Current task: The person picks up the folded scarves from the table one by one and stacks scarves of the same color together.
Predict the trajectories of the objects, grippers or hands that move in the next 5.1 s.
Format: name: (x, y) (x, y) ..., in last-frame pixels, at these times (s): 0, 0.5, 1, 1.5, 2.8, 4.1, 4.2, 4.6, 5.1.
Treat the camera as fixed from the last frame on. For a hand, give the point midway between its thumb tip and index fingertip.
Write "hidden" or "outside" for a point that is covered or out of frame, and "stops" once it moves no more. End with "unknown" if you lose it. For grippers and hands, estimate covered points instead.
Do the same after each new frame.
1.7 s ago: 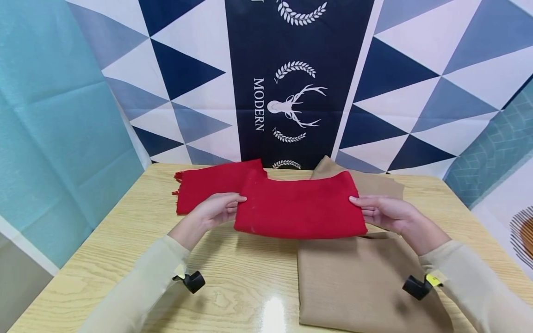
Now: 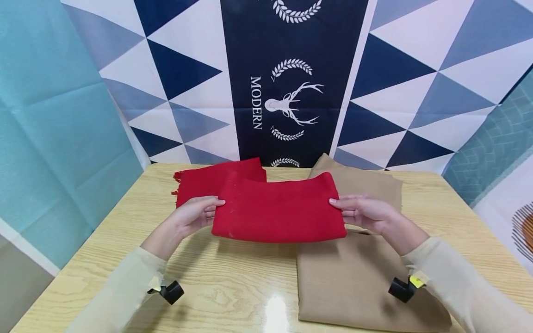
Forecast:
folded red scarf: (278, 210) (275, 211) (269, 212) (265, 214) (255, 223) (244, 229) (243, 229) (241, 230) (236, 234)
left hand: (232, 201) (228, 202) (223, 204) (218, 206) (207, 215) (200, 217) (199, 217) (197, 217) (193, 223)
right hand: (339, 200) (335, 202) (330, 203) (325, 204) (314, 213) (303, 219) (302, 219) (300, 221) (295, 225)

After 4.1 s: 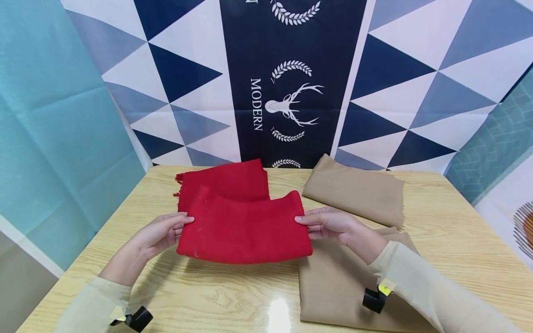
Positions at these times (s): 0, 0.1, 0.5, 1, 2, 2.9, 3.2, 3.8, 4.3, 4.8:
folded red scarf: (245, 229) (244, 229) (242, 231) (237, 235) (230, 241) (229, 245) stops
left hand: (201, 218) (201, 218) (198, 218) (194, 224) (187, 231) (185, 236) (184, 236) (186, 238) (188, 240) (188, 248)
right hand: (304, 219) (303, 219) (300, 221) (296, 226) (290, 233) (288, 238) (287, 239) stops

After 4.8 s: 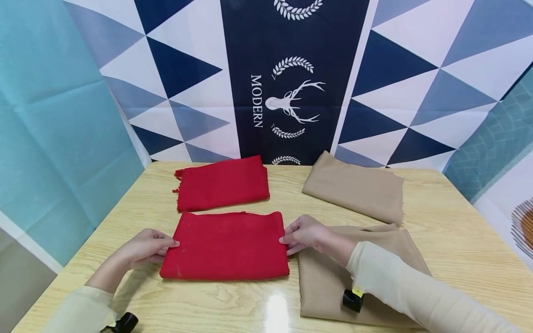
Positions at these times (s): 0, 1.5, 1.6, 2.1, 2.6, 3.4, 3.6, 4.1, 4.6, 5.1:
left hand: (189, 247) (183, 212) (184, 208) (186, 198) (187, 194) (192, 185) (193, 186) (196, 189) stops
right hand: (288, 242) (286, 209) (285, 205) (281, 189) (279, 183) (275, 177) (274, 180) (274, 184) (276, 188) (273, 184)

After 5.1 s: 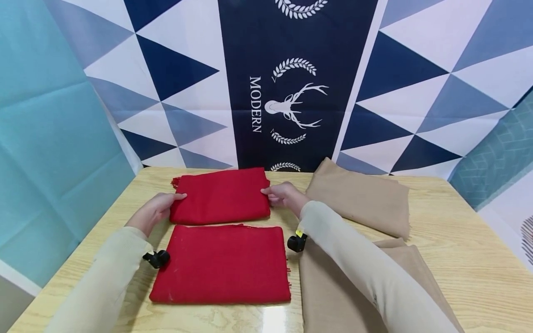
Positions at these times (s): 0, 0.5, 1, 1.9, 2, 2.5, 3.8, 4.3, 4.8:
left hand: (194, 195) (193, 193) (191, 194) (190, 188) (189, 187) (190, 184) (190, 185) stops
right hand: (272, 191) (269, 188) (271, 190) (276, 185) (276, 184) (279, 182) (282, 183) stops

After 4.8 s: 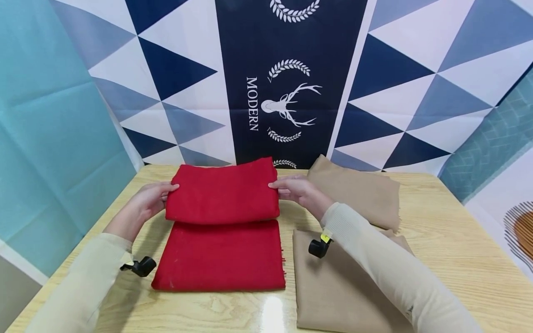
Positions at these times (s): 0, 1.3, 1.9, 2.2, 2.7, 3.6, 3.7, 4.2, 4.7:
folded red scarf: (223, 192) (222, 196) (220, 199) (220, 200) (221, 203) (221, 206) stops
left hand: (190, 185) (186, 187) (184, 190) (184, 191) (185, 193) (182, 195) stops
right hand: (279, 182) (278, 186) (277, 187) (278, 189) (279, 191) (280, 192) stops

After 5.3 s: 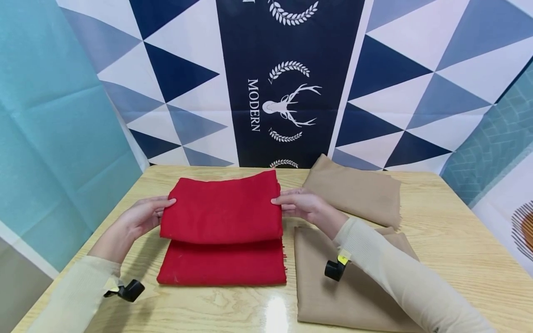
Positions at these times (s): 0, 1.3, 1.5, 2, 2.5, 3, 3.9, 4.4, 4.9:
folded red scarf: (223, 210) (225, 217) (224, 218) (224, 220) (222, 220) (222, 223) (222, 224) (223, 226) (223, 228)
left hand: (186, 199) (185, 204) (186, 206) (185, 207) (183, 209) (182, 211) (180, 212) (181, 214) (181, 217)
right hand: (282, 198) (284, 203) (285, 204) (284, 206) (282, 207) (282, 208) (283, 211) (285, 214) (285, 217)

